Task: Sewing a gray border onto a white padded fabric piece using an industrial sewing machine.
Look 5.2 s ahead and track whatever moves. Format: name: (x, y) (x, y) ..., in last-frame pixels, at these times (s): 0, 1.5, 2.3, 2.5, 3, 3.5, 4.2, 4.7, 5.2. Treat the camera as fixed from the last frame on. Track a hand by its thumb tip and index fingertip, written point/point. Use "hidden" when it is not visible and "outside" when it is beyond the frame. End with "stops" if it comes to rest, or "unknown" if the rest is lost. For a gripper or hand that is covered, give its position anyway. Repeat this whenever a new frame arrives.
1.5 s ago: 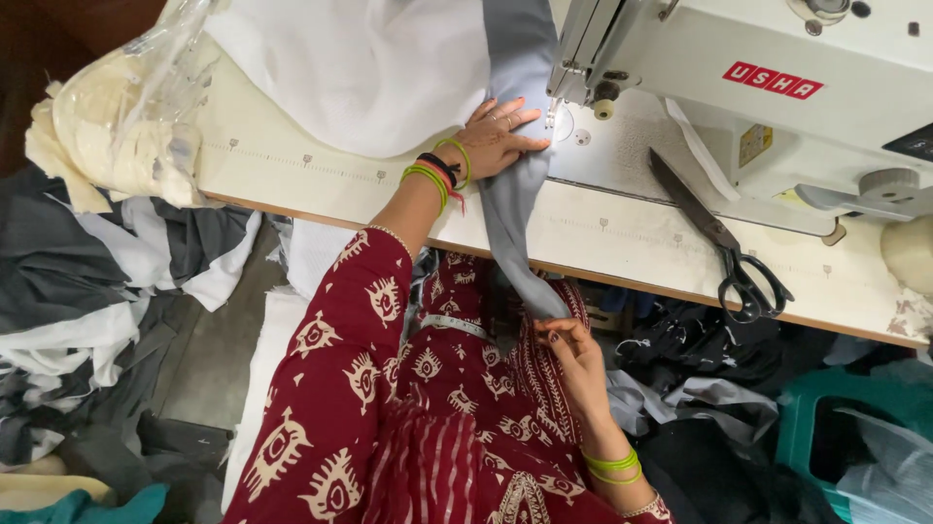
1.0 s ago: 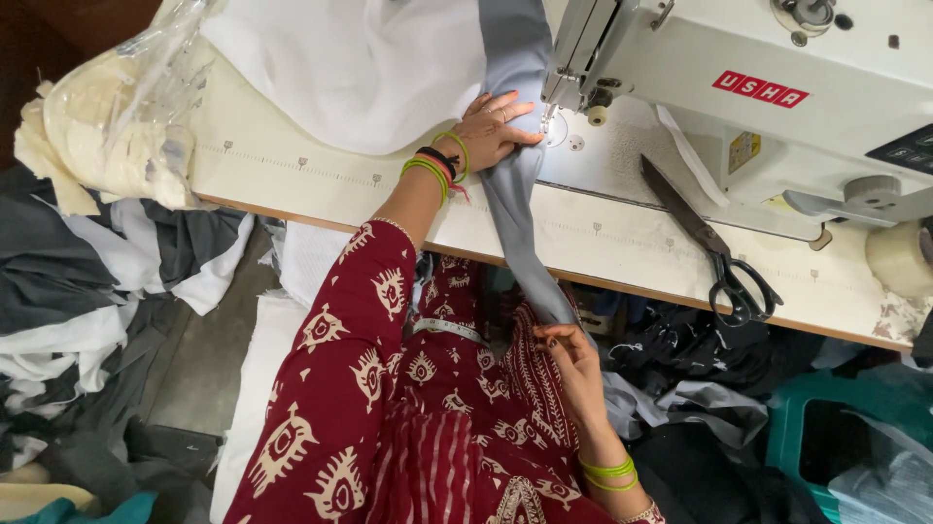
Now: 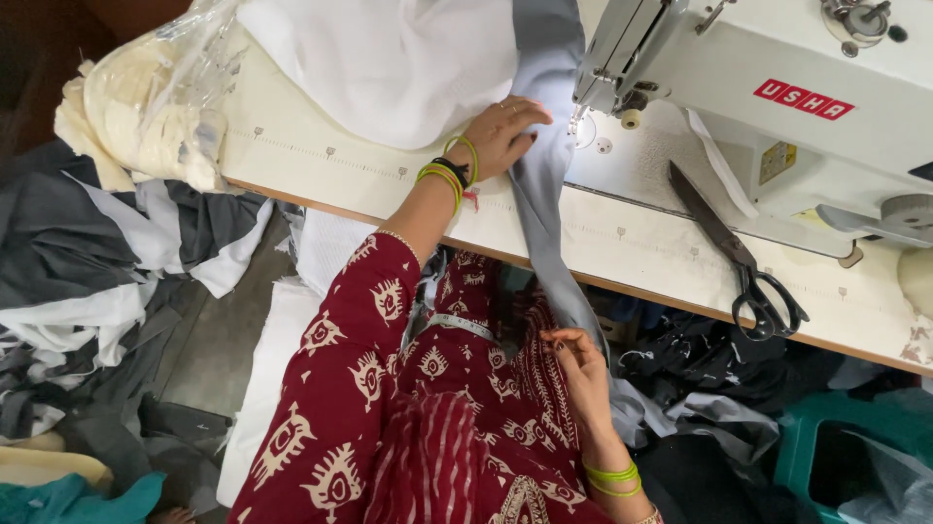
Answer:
white padded fabric piece: (397, 58) (390, 48) (417, 201) (406, 202) (408, 223) (429, 219) (443, 239) (437, 218) (438, 209)
long gray fabric border strip: (539, 189) (535, 181) (578, 211) (569, 217) (549, 198) (541, 205) (606, 178) (614, 172) (609, 195)
left hand: (529, 134)/(546, 115) (478, 81)/(469, 52) (517, 260)/(491, 241) (488, 199)/(473, 162) (390, 230)/(356, 194) (366, 225)/(369, 215) (381, 175)/(340, 134) (461, 163)/(457, 136) (517, 131)/(534, 131)
right hand: (558, 346)/(553, 338) (589, 324)/(604, 306) (648, 358)/(645, 352) (631, 364)/(625, 360) (523, 322)/(516, 319) (495, 336)/(489, 329) (558, 304)/(549, 295) (656, 339)/(665, 327) (732, 361)/(755, 371)

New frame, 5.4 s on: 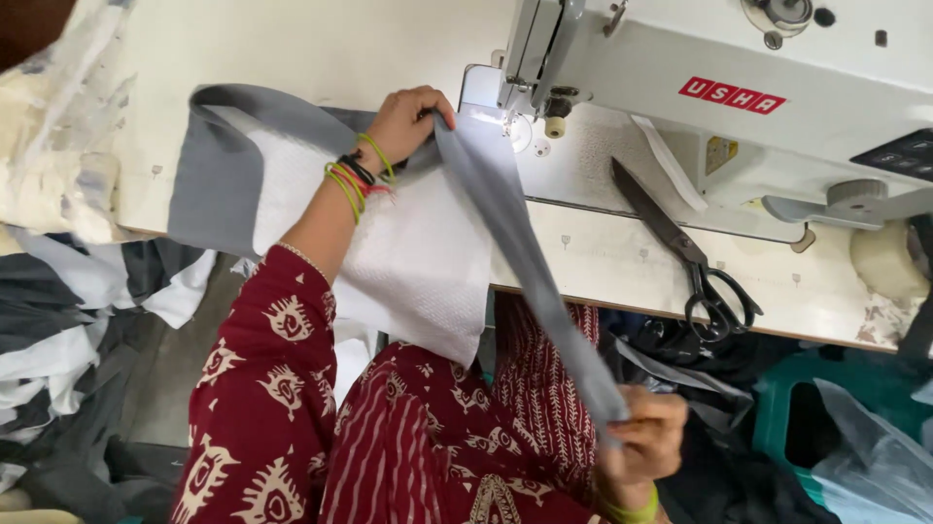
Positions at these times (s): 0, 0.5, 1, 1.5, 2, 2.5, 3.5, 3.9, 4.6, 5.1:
white padded fabric piece: (379, 226) (354, 209) (342, 212) (342, 208) (342, 208) (351, 211) stops
long gray fabric border strip: (513, 233) (440, 241) (433, 245) (437, 246) (448, 250) (466, 252) (461, 241) (458, 243) (461, 238) (461, 252)
left hand: (424, 123)/(446, 124) (433, 117)/(437, 130) (476, 173)/(479, 156) (468, 155)/(481, 156) (481, 182)/(494, 154) (492, 180)/(507, 154) (449, 162)/(432, 163) (442, 172)/(424, 174) (443, 176)/(428, 161) (482, 271)/(494, 235)
right hand: (601, 408)/(612, 421) (421, 432)/(414, 428) (429, 409)/(419, 381) (467, 306)/(451, 302) (474, 323)/(461, 305) (487, 324)/(485, 312) (485, 320)/(484, 317) (475, 336)/(483, 337) (478, 326)/(486, 329) (481, 328)/(485, 328)

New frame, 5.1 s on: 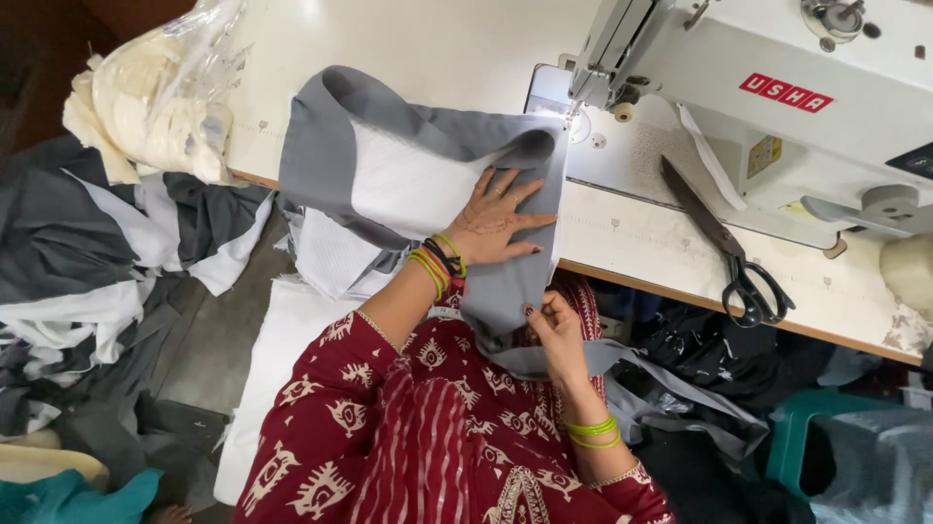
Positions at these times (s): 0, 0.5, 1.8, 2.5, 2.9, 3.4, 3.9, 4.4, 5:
white padded fabric piece: (420, 178) (418, 178) (430, 164) (430, 156) (418, 153) (435, 142) (443, 122) (446, 129) (460, 163)
long gray fabric border strip: (518, 233) (520, 229) (522, 197) (523, 200) (519, 198) (530, 185) (543, 173) (558, 171) (552, 204)
left hand: (536, 252)/(552, 219) (530, 222)/(519, 151) (414, 172)/(368, 132) (413, 138)/(386, 90) (522, 288)/(544, 252) (530, 256)/(556, 213) (547, 202)/(569, 166) (506, 174)/(492, 120) (436, 144)/(424, 101)
right hand: (527, 308)/(531, 309) (532, 315)/(534, 314) (538, 319)/(546, 323) (527, 326)/(535, 326) (525, 335)/(531, 330) (546, 327)/(547, 303) (576, 316)/(583, 293) (578, 329)/(590, 318) (532, 359)/(543, 350)

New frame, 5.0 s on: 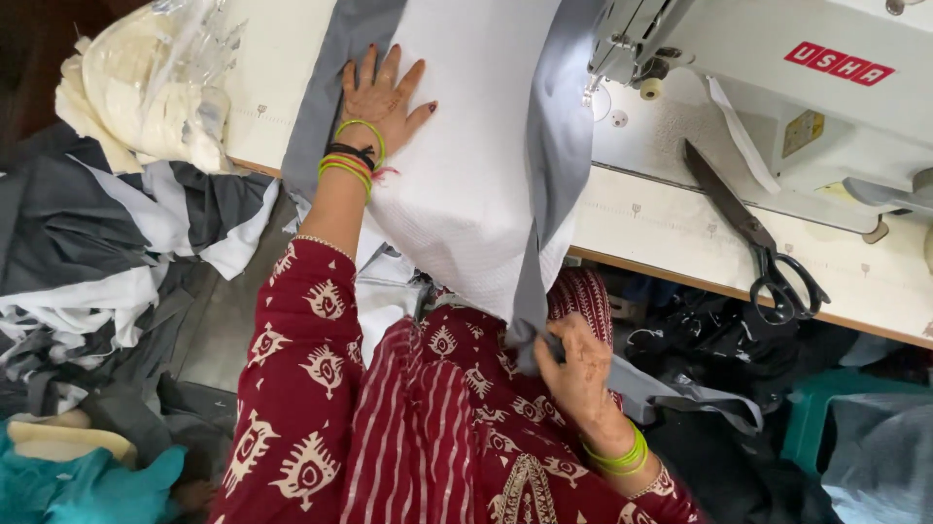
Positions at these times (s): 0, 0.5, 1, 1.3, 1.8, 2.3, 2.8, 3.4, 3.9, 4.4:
white padded fabric piece: (459, 131) (439, 134) (439, 134) (439, 134) (439, 134) (445, 118) (444, 98) (438, 90) (437, 61) (450, 65)
long gray fabric border strip: (558, 175) (553, 198) (546, 194) (540, 198) (532, 188) (540, 190) (539, 171) (537, 164) (545, 153) (559, 156)
left hand: (433, 110)/(418, 62) (503, 272)/(512, 256) (543, 312)/(536, 273) (529, 295)/(535, 276) (486, 266)/(507, 271) (506, 257)/(505, 238) (545, 268)/(564, 220) (541, 229)/(563, 184) (556, 163)/(577, 123) (516, 130)/(502, 74)
right hand: (538, 338)/(549, 328) (488, 391)/(469, 371) (552, 335)/(568, 317) (516, 354)/(518, 338) (546, 287)/(531, 265) (549, 303)/(552, 302) (531, 329)/(528, 320) (568, 316)/(578, 287) (590, 321)/(600, 301) (576, 346)/(592, 321)

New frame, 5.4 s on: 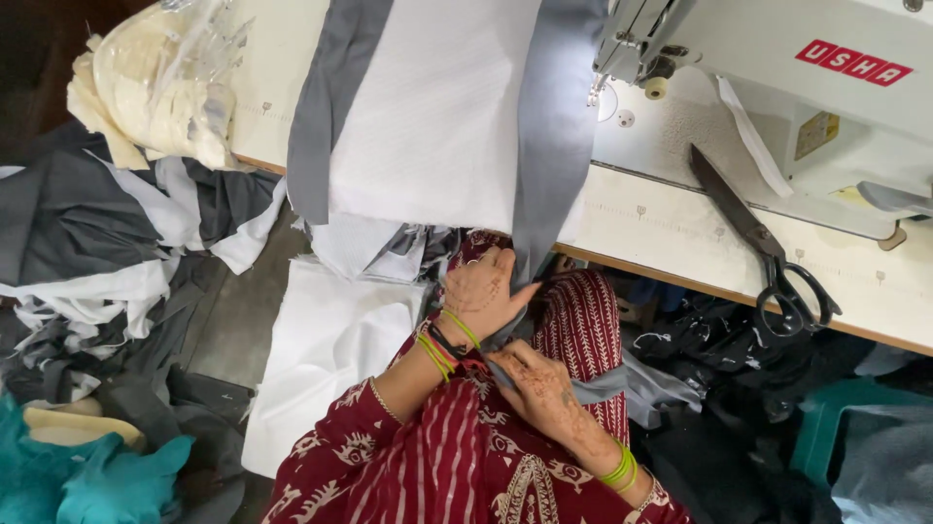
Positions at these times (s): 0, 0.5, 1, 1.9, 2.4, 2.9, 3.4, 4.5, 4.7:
white padded fabric piece: (437, 102) (437, 102) (437, 102) (452, 84) (448, 83) (454, 72) (443, 63) stops
long gray fabric border strip: (551, 175) (540, 183) (544, 178) (547, 178) (541, 186) (542, 196) (547, 193) stops
left hand: (532, 284)/(506, 268) (479, 247)/(503, 233) (490, 264)/(509, 257) (558, 275)/(569, 238) (545, 262)/(566, 232) (551, 203)/(570, 180) (557, 151)/(577, 131) (560, 139)/(576, 120) (560, 138)/(576, 119)
right hand: (502, 386)/(490, 354) (569, 343)/(569, 319) (574, 254)/(545, 247) (560, 281)/(559, 279) (557, 301)/(556, 292) (573, 308)/(569, 296) (572, 310)/(570, 297) stops

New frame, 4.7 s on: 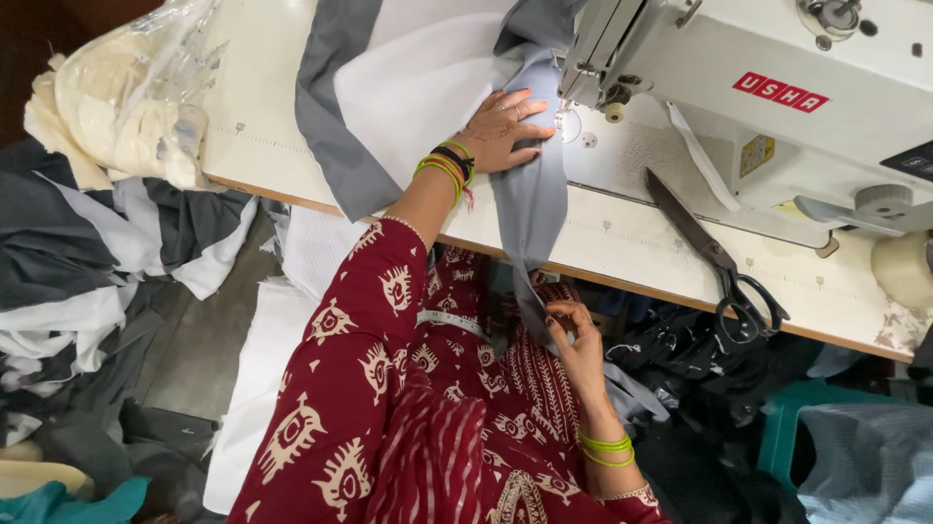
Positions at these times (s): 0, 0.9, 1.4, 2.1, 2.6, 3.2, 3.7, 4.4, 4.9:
white padded fabric piece: (420, 84) (424, 122) (419, 184) (398, 199) (399, 175) (382, 191) (403, 205) (400, 195) (391, 199)
long gray fabric border strip: (531, 204) (545, 216) (587, 254) (605, 220) (558, 208) (493, 243) (498, 229) (516, 219) (516, 203)
left hand: (538, 154)/(552, 137) (466, 253)/(426, 223) (481, 197)/(481, 154) (490, 160)/(501, 133) (498, 81)/(508, 91) (521, 144)/(532, 128) (498, 310)/(484, 283) (461, 287)/(463, 287) (528, 243)/(525, 228)
right hand: (552, 323)/(551, 310) (589, 354)/(589, 354) (618, 346)/(615, 346) (729, 339)/(721, 342) (596, 410)/(605, 403) (529, 328)/(528, 312) (490, 345)/(501, 323) (534, 301)/(521, 280) (509, 309)/(506, 288)

